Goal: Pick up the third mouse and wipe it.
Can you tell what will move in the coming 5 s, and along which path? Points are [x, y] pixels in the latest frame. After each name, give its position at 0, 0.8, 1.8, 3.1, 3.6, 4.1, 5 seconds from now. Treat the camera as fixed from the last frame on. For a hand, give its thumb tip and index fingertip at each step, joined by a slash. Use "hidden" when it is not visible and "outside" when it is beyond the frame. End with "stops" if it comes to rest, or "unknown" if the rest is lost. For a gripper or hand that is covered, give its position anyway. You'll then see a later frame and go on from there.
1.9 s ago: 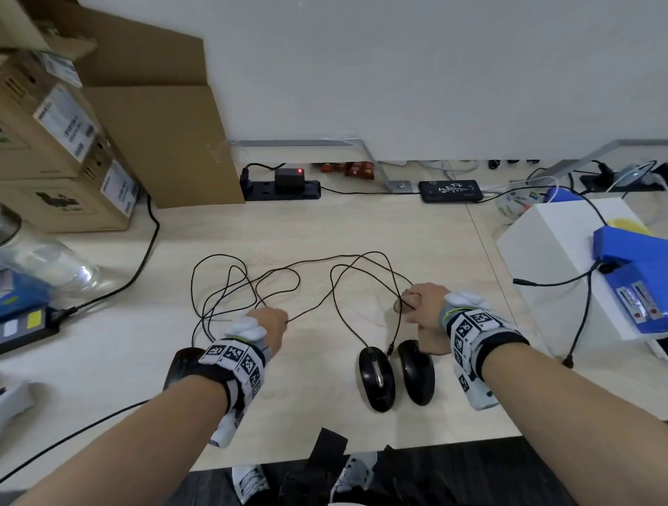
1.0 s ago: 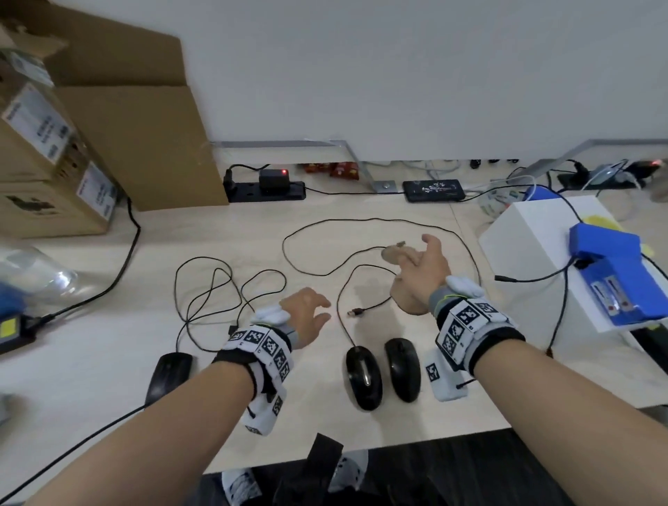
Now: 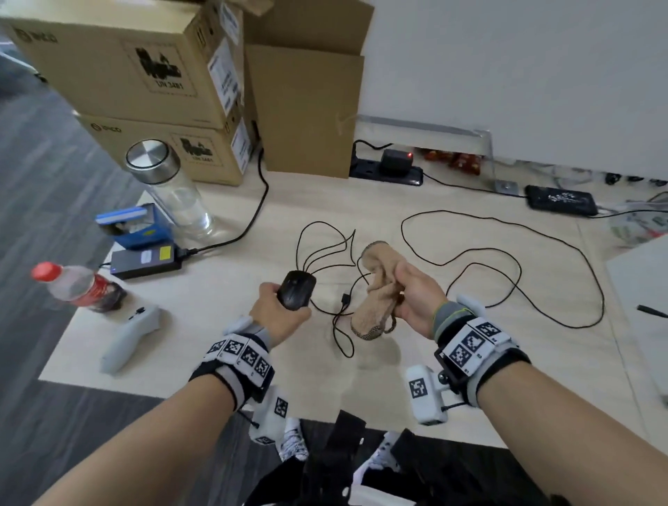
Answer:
black wired mouse: [296, 289] [429, 235] [427, 232] [453, 190] [439, 249] [464, 234] [451, 224]
tan cloth: [377, 290] [458, 239] [451, 220] [411, 229] [441, 217] [472, 194] [490, 199]
black mouse cable: [332, 266] [363, 296] [363, 299] [373, 302] [371, 301] [380, 306] [365, 312]
left hand: [309, 309]/[282, 292] [434, 230]/[434, 221] [404, 214]/[433, 225] [422, 215]/[437, 226] [425, 209]/[444, 237] [435, 193]/[457, 226] [447, 253]/[442, 225]
right hand: [398, 265]/[381, 266] [495, 200]/[458, 199] [476, 203]/[463, 183] [415, 233]/[410, 214] [453, 214]/[437, 200] [494, 193]/[497, 174] [513, 186]/[491, 196]

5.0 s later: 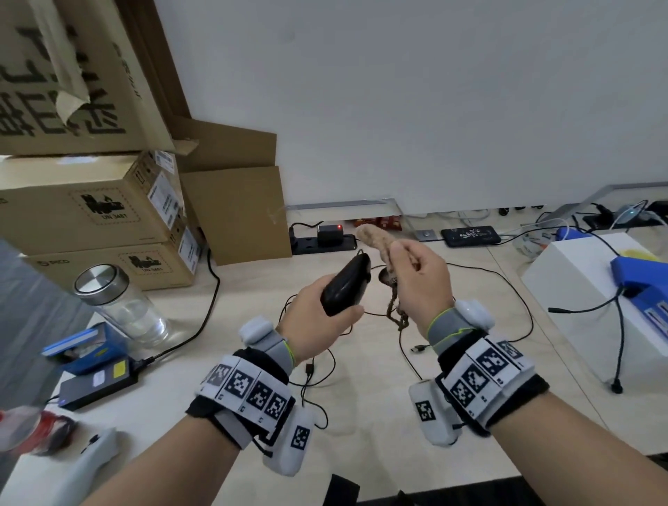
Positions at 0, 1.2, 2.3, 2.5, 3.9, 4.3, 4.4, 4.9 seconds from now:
black wired mouse: [347, 284] [333, 269] [324, 284] [318, 286] [332, 281] [334, 282] [323, 289] [329, 284]
tan cloth: [383, 256] [381, 255] [342, 252] [335, 254] [355, 254] [360, 254] [342, 257] [365, 253]
black mouse cable: [316, 376] [324, 353] stops
left hand: [362, 305]/[354, 283] [331, 274]/[326, 246] [300, 251]/[342, 257] [294, 248]/[341, 256] [322, 253]/[342, 264] [326, 258]/[338, 268] [322, 255]/[338, 271] [313, 264]/[343, 282]
right hand: [394, 243]/[383, 253] [394, 233]/[382, 239] [344, 261]/[344, 252] [337, 263]/[336, 252] [361, 255]/[360, 242] [361, 258]/[359, 253] [343, 275]/[342, 267] [369, 250]/[366, 243]

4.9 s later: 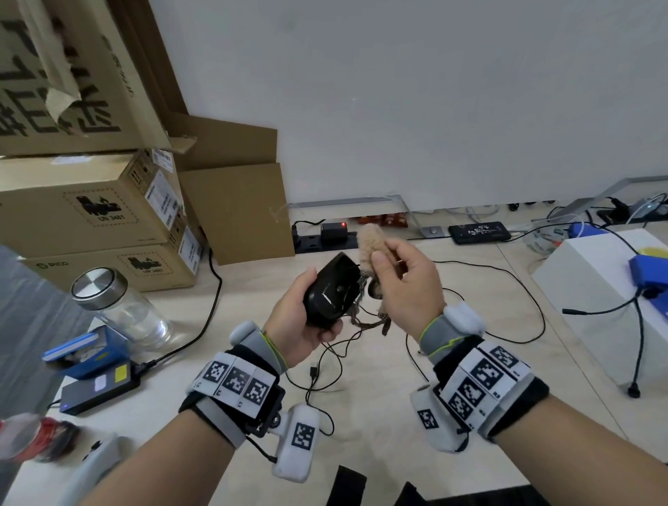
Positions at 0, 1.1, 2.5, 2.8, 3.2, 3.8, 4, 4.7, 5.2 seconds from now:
black wired mouse: [333, 290] [342, 296] [341, 261] [336, 293] [328, 297] [343, 272] [336, 300] [328, 306] [335, 315]
tan cloth: [372, 257] [365, 252] [323, 285] [360, 277] [333, 292] [319, 301] [365, 280] [368, 289] [362, 296]
black mouse cable: [327, 365] [325, 369] [322, 374] [324, 372] [320, 375] [323, 379] [322, 379] [317, 387] [316, 397]
left hand: [316, 268]/[349, 288] [320, 274]/[355, 294] [311, 275]/[337, 287] [318, 271]/[344, 293] [319, 277]/[337, 290] [341, 297]/[340, 302] [318, 278]/[345, 292] [319, 288]/[336, 303] [323, 301]/[338, 310]
right hand: [375, 254]/[373, 245] [375, 268]/[367, 245] [327, 316]/[325, 296] [366, 272]/[357, 249] [339, 298]/[332, 281] [330, 315]/[319, 296] [367, 280]/[359, 268] [368, 276]/[363, 257] [361, 284]/[351, 279]

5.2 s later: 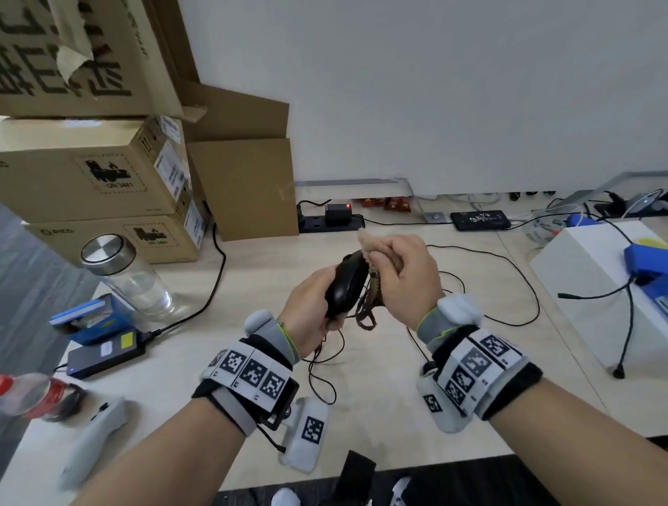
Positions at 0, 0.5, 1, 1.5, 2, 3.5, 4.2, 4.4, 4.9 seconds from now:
black wired mouse: [347, 284] [343, 283] [347, 278] [343, 277] [344, 272] [344, 262] [338, 258] [335, 253] [343, 275]
tan cloth: [374, 266] [342, 246] [358, 236] [354, 237] [394, 251] [365, 254] [380, 273] [390, 253] [363, 260]
black mouse cable: [327, 360] [328, 349] [329, 345] [327, 344] [329, 331] [327, 340] [334, 323] [333, 324] [326, 346]
left hand: [335, 270]/[349, 279] [319, 240]/[361, 250] [309, 233]/[362, 252] [307, 228]/[362, 248] [349, 288]/[342, 252] [362, 274]/[356, 248] [345, 271]/[334, 244] [338, 259]/[325, 241] [341, 264]/[351, 250]
right hand: [374, 254]/[364, 249] [359, 256]/[337, 244] [369, 246]/[355, 228] [367, 251]/[345, 233] [408, 237]/[396, 239] [376, 245]/[367, 251] [387, 258]/[374, 259] [405, 240]/[390, 236] [365, 251]/[355, 231]

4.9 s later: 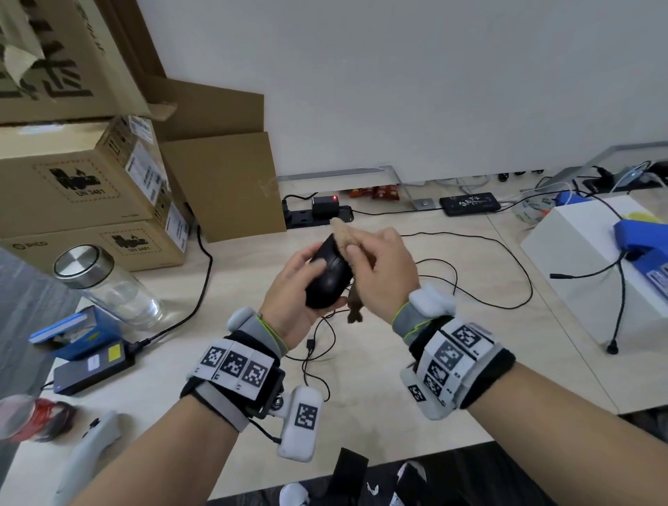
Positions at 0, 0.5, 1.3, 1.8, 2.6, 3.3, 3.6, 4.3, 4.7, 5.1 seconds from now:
black wired mouse: [329, 273] [315, 285] [319, 270] [322, 261] [336, 248] [328, 262] [328, 249] [318, 261] [316, 259] [310, 265]
tan cloth: [349, 256] [335, 272] [323, 321] [360, 261] [364, 251] [338, 246] [353, 240] [330, 255] [325, 268] [354, 286]
black mouse cable: [316, 347] [315, 349] [311, 363] [315, 344] [318, 338] [319, 339] [319, 339] [318, 344] [314, 352] [310, 341]
left hand: [326, 261]/[335, 246] [291, 238]/[340, 252] [318, 277]/[298, 217] [314, 260]/[317, 249] [319, 245]/[329, 233] [317, 235]/[352, 255] [306, 239]/[340, 260] [306, 244]/[334, 263] [305, 247]/[331, 268] [323, 293]/[320, 247]
right hand: [350, 246]/[339, 226] [337, 257]/[330, 236] [316, 282]/[305, 270] [370, 238]/[359, 232] [366, 231]/[362, 221] [342, 245]/[335, 232] [354, 226]/[348, 219] [330, 261]/[327, 254] [325, 272]/[321, 266] [362, 248]/[337, 253]

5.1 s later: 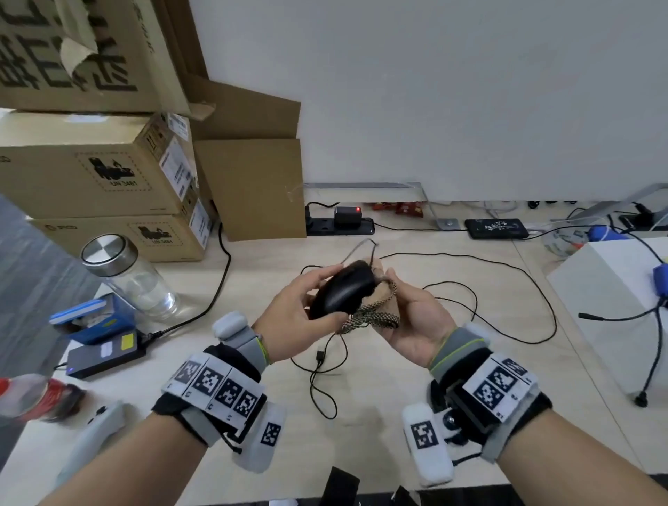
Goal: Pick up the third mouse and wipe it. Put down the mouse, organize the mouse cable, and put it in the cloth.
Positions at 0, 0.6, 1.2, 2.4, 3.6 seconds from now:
black wired mouse: [342, 290] [304, 339] [288, 414] hidden [265, 439]
tan cloth: [376, 307] [350, 328] [338, 258] [360, 295] [382, 252]
black mouse cable: [326, 360] [320, 379] [318, 342] [324, 368] [346, 323]
left hand: [344, 312]/[345, 264] [320, 361]/[332, 305] [292, 432]/[306, 385] [340, 314]/[351, 305] [358, 264]/[350, 257]
right hand: [387, 269]/[361, 271] [355, 291]/[339, 296] [335, 227]/[329, 248] [373, 261]/[352, 267] [402, 218]/[375, 224]

